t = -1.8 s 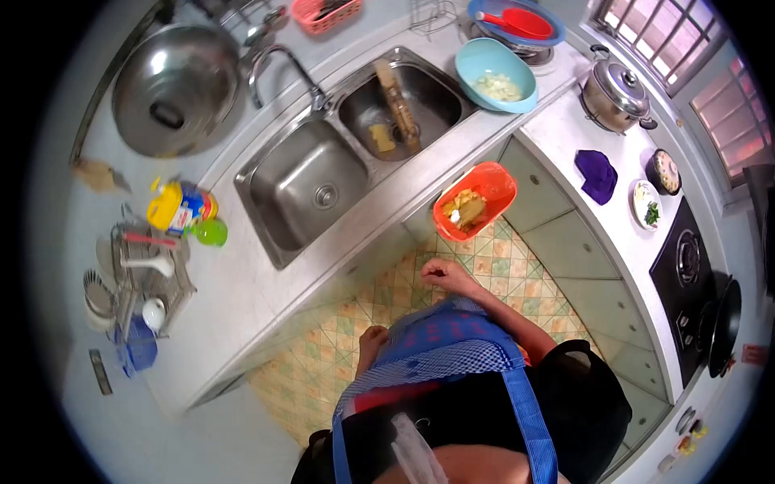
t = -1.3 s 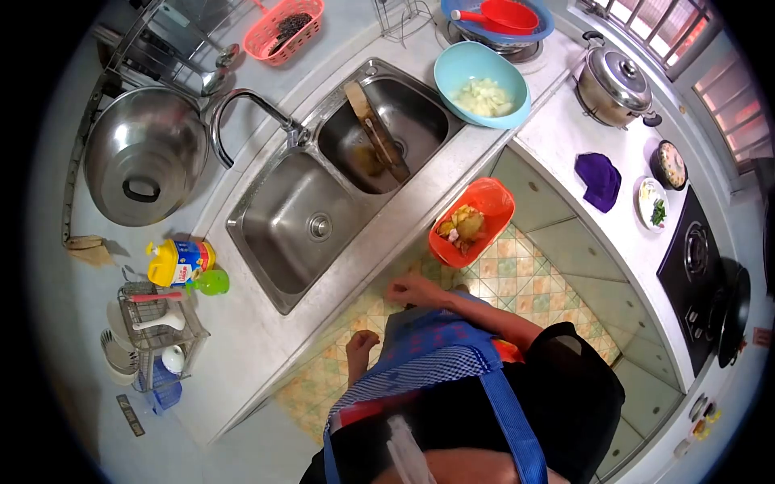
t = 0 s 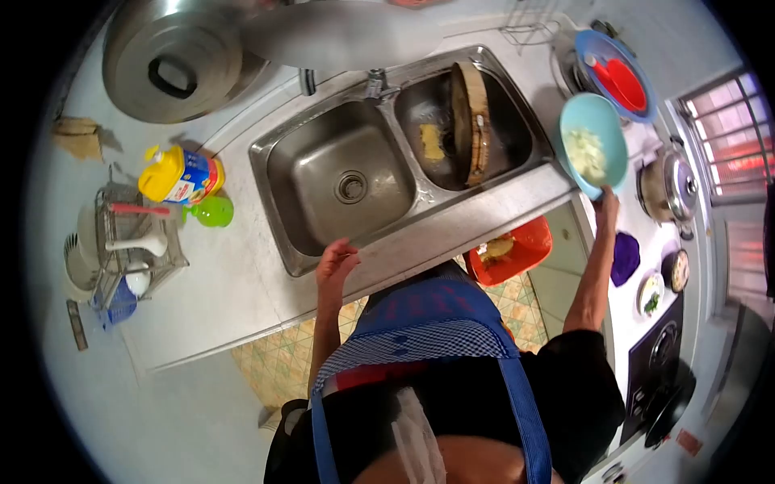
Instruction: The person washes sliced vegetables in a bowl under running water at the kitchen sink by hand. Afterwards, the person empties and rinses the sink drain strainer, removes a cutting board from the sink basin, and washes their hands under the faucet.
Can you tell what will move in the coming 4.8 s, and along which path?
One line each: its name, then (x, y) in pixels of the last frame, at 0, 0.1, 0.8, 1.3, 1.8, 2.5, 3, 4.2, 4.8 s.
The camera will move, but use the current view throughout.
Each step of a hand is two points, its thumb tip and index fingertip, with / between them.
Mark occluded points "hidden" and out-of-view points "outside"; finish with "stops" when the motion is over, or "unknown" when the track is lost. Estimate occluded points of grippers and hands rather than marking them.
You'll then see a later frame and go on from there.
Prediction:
light blue plastic bowl: (592, 144) (601, 145) (318, 217) (305, 191) (339, 161) (325, 165) (329, 167) (325, 177) (329, 176)
pale sliced vegetables: (585, 155) (594, 153) (326, 222) (308, 202) (337, 179) (330, 177) (328, 180) (325, 194) (331, 175)
chrome faucet lever: (394, 91) (394, 91) (394, 91) (391, 91) (376, 97) stops
left hand: (353, 259)/(347, 240) (365, 252)/(359, 232) (349, 273)/(346, 257) (308, 231)/(314, 221) (331, 201)/(337, 199) (315, 204)/(323, 200) (319, 208)/(328, 201) (315, 218)/(323, 210) (318, 218)/(325, 212)
right hand: (605, 183)/(600, 184) (616, 191)/(615, 186) (370, 229)/(374, 228) (389, 95)/(402, 92) (335, 184)/(312, 183) (331, 158)/(323, 152) (329, 173)/(308, 171) (311, 180)/(307, 164) (319, 200)/(308, 184)

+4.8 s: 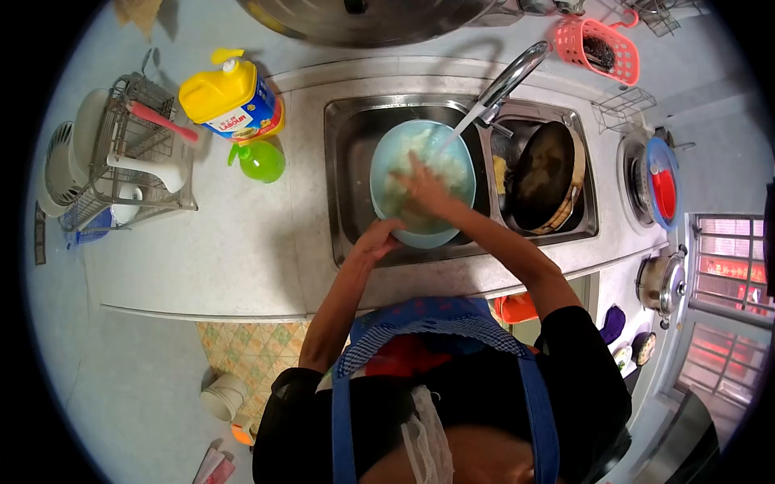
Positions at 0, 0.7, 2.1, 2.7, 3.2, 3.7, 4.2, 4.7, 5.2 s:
light blue plastic bowl: (423, 184) (400, 187) (392, 174) (382, 169) (381, 162) (382, 162) (381, 159) stops
pale sliced vegetables: (420, 181) (401, 190) (394, 175) (391, 175) (387, 170) (386, 170) stops
left hand: (402, 224)/(405, 218) (368, 220)/(374, 213) (376, 216)/(375, 201) (364, 222)/(362, 203) (363, 217)/(358, 194) stops
right hand: (404, 204)/(398, 183) (444, 159)/(449, 160) (505, 120)/(500, 130) (450, 207)/(440, 208) (425, 196)/(413, 197) (425, 191)/(413, 187) (425, 192)/(412, 186) (427, 191)/(414, 185) (434, 184)/(417, 177)

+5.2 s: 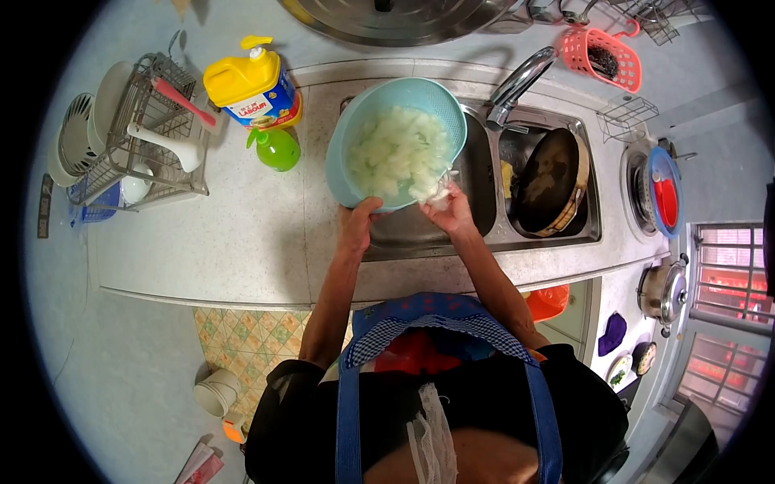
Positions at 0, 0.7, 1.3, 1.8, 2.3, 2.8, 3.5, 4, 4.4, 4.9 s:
light blue plastic bowl: (396, 145) (391, 146) (385, 142) (398, 138) (413, 138) (414, 139) (414, 138) (413, 140) (415, 139) (431, 140)
pale sliced vegetables: (398, 154) (396, 154) (391, 147) (405, 147) (415, 147) (418, 147) (410, 146) (402, 149) (401, 148) (428, 144)
left hand: (378, 198)/(370, 176) (380, 198)/(377, 180) (373, 192)/(372, 179) (384, 190)/(380, 174) (398, 191)/(389, 171) (407, 195)/(394, 173) (413, 198)/(399, 177) (408, 198)/(393, 180) (406, 196)/(392, 178) (413, 204)/(379, 161)
right hand: (445, 177)/(429, 171) (472, 179)/(462, 171) (478, 124)/(468, 119) (450, 162)/(437, 158) (465, 164)/(449, 155) (479, 160)/(473, 148) (425, 148)/(448, 125) (405, 141)/(441, 117) (399, 138)/(439, 116) (410, 138)/(452, 121)

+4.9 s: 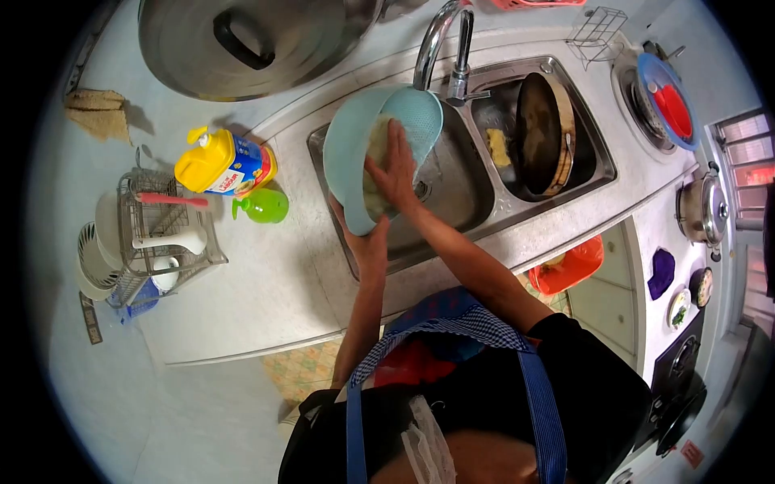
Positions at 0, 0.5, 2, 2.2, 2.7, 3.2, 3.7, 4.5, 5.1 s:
light blue plastic bowl: (378, 152) (377, 164) (341, 205) (335, 224) (325, 266) (331, 256) (339, 225) (334, 225) (395, 149)
pale sliced vegetables: (377, 157) hidden (348, 200) (351, 224) (344, 255) (350, 248) (356, 224) (347, 229) (406, 163)
left hand: (383, 221)/(338, 193) (385, 234)/(327, 202) (355, 258)/(354, 250) (350, 279)/(347, 263) (352, 314)/(338, 298) (356, 305)/(345, 290) (355, 282)/(350, 264) (350, 280)/(347, 265) (392, 199)/(393, 182)
right hand: (358, 159)/(396, 122) (349, 185)/(380, 143) (343, 226)/(331, 199) (401, 157)/(387, 153) (407, 196)/(411, 189) (410, 187)/(415, 186) (461, 78)/(462, 83) (392, 132)/(393, 133) (429, 129)/(415, 126)

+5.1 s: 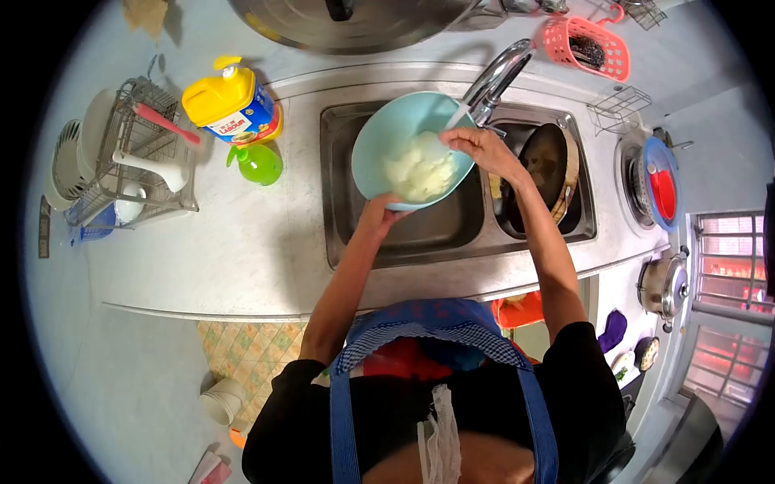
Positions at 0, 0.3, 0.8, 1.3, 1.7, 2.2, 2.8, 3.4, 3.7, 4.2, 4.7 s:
light blue plastic bowl: (414, 150) (436, 141) (426, 149) (428, 151) (429, 153) (431, 162) (426, 157) (424, 156) (430, 154) (423, 154) (418, 166)
pale sliced vegetables: (420, 167) (440, 156) (428, 156) (415, 154) (431, 148) (421, 168) (415, 165) (405, 150) (428, 146) (417, 166) (417, 173)
left hand: (397, 196)/(400, 181) (412, 189)/(419, 176) (409, 189)/(415, 178) (409, 192)/(415, 182) (409, 191)/(414, 181) (410, 198)/(417, 191) (405, 193)/(411, 185) (406, 192)/(410, 184) (407, 192)/(412, 184) (404, 191)/(410, 184) (394, 204)/(399, 195)
right hand: (458, 143)/(445, 136) (464, 190)/(442, 188) (442, 148)/(436, 119) (414, 154)/(418, 130) (415, 185)/(402, 161) (424, 178)/(421, 151) (432, 177)/(414, 146) (404, 190)/(394, 165) (412, 175)/(402, 161) (427, 171)/(417, 151) (499, 136)/(500, 128)

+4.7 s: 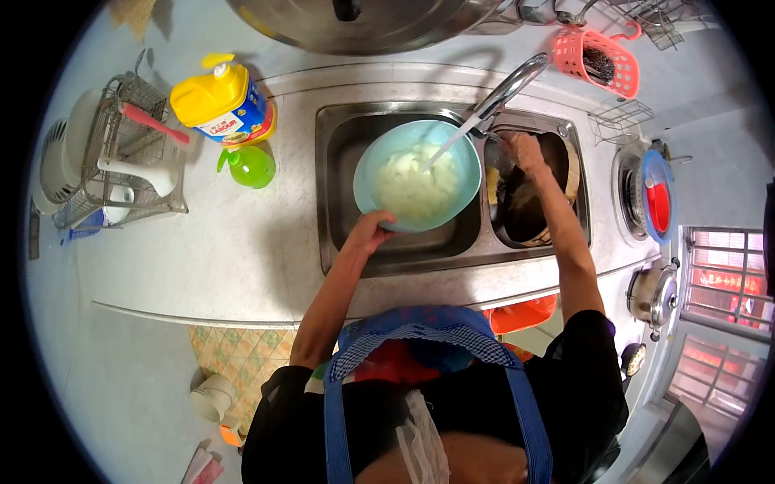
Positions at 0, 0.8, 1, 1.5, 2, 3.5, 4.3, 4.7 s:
light blue plastic bowl: (418, 175) (391, 185) (389, 181) (382, 175) (372, 170) (357, 166) (366, 170) (359, 169)
pale sliced vegetables: (417, 183) (393, 196) (391, 192) (387, 185) (369, 179) (360, 174) (356, 179) (341, 170)
left hand: (393, 214)/(397, 203) (369, 241)/(365, 214) (366, 238)/(363, 212) (364, 233)/(362, 209) (364, 228)/(363, 214) (357, 224)/(357, 212) (364, 233)/(351, 211) (353, 233)/(337, 217)
right hand: (500, 144)/(502, 135) (439, 209)/(428, 212) (432, 212)/(429, 222) (426, 205)/(428, 213) (389, 176)/(414, 151) (411, 199)/(418, 177) (351, 178)/(378, 142) (332, 181)/(368, 140)

